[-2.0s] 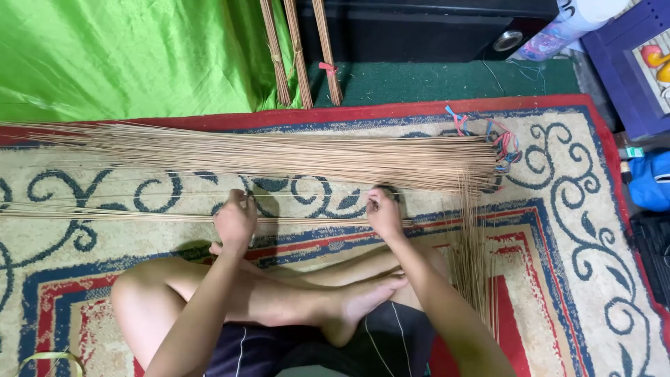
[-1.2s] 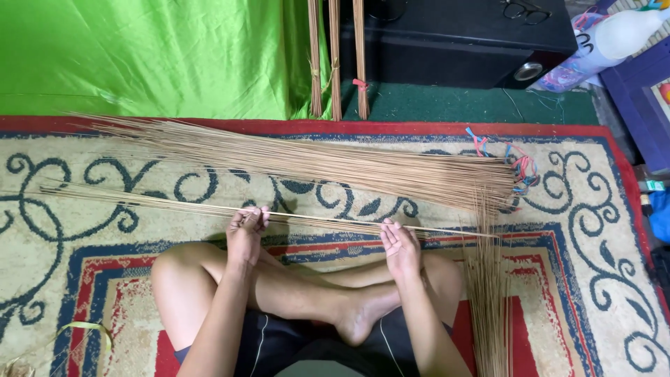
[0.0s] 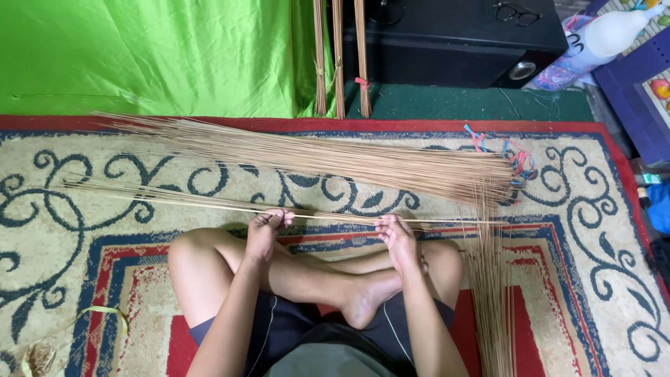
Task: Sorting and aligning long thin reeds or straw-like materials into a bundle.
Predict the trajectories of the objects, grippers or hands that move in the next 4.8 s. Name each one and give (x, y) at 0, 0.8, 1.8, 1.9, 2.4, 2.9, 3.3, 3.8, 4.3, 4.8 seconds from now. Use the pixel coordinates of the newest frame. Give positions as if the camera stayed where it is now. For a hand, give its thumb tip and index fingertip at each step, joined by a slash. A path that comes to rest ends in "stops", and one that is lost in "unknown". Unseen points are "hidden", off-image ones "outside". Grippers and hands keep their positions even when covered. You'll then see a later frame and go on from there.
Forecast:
long thin reed: (298, 216) (308, 217) (275, 206) (272, 206) (241, 205) (245, 209) (248, 210) (262, 211) (267, 211) (285, 212)
left hand: (282, 211)/(287, 211) (285, 209)/(291, 211) (297, 208)/(302, 210) (291, 205)/(296, 207) (288, 207)/(292, 208) (285, 211)/(288, 212) (282, 209)/(286, 211) (285, 208)/(291, 210) stops
right hand: (395, 216)/(384, 216) (401, 221)/(391, 218) (383, 218)/(373, 216) (395, 215)/(383, 214) (397, 217)/(388, 215) (397, 221)/(386, 221) (399, 215)/(391, 214) (407, 217)/(398, 218) (404, 216)/(396, 216) (392, 219)/(385, 217)

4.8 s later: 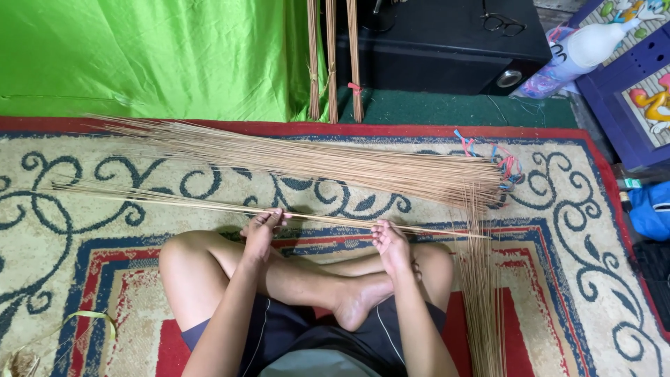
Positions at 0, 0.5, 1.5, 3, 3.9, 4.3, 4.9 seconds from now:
long thin reed: (281, 214) (293, 215) (308, 218) (336, 224) (345, 225) stops

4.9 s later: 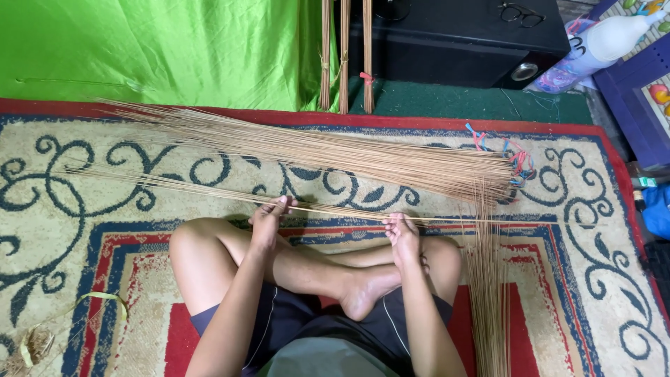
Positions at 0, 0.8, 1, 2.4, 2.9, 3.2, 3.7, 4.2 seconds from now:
long thin reed: (356, 216) (375, 216) (369, 216) (326, 207) (319, 205) (305, 209) (299, 205) (284, 203)

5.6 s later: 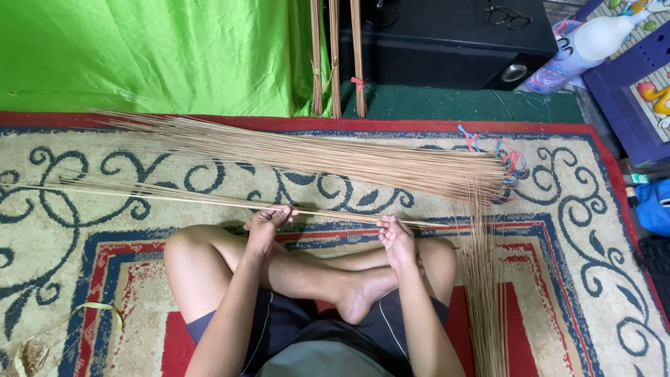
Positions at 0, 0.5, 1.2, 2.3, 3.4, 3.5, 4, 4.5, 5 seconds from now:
long thin reed: (230, 205) (221, 207) (198, 199) (193, 189) (240, 187) (238, 186) (232, 200) hidden hidden
left hand: (289, 208)/(293, 207) (281, 208)/(286, 207) (287, 209)/(293, 211) (286, 208)/(291, 211) (263, 187)/(265, 189) (258, 189)/(259, 192) (264, 195)/(267, 203) (299, 216)/(301, 201) (302, 222)/(304, 205)
right hand: (394, 216)/(384, 216) (390, 216)/(379, 214) (380, 220)/(371, 217) (383, 220)/(374, 220) (421, 208)/(421, 205) (417, 217)/(416, 211) (416, 227)/(414, 224) (415, 230)/(418, 221) (408, 223)/(416, 208)

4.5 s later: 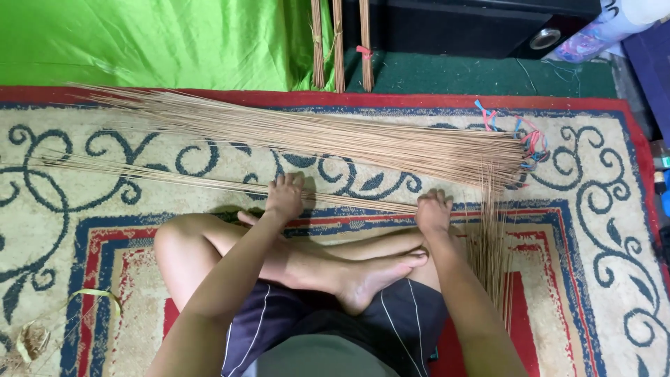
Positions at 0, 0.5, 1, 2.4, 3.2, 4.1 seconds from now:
long thin reed: hidden hidden hidden (240, 226) (289, 215) (274, 204)
left hand: (297, 200)/(300, 184) (301, 206)/(303, 187) (311, 167)/(316, 163) (314, 197)/(323, 200) (298, 212)/(306, 212) (266, 197)/(274, 199)
right hand: (420, 214)/(423, 204) (413, 208)/(422, 191) (416, 185)/(415, 172) (379, 189)/(380, 187) (378, 220)/(368, 216) (417, 210)/(400, 213)

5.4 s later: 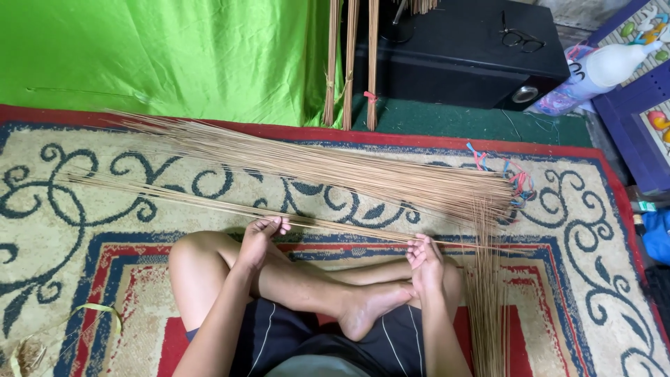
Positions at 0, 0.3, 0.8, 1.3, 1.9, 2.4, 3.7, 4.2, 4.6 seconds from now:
long thin reed: (319, 227) (319, 230) (309, 225) (303, 230) (286, 225) (274, 223) (263, 217) (257, 216) (247, 215)
left hand: (279, 217)/(286, 220) (277, 216)/(284, 221) (269, 211)/(279, 215) (274, 215)/(281, 220) (270, 214)/(275, 218) (266, 212)/(275, 219) (279, 217)/(285, 219) (282, 219)/(287, 220) (286, 223)/(291, 226)
right hand: (428, 238)/(418, 234) (427, 239)/(417, 237) (430, 239)/(420, 238) (423, 238)/(413, 241) (424, 239)/(413, 243) (428, 239)/(419, 242) (415, 236)/(402, 233) (413, 239)/(402, 237) (412, 240)/(403, 238)

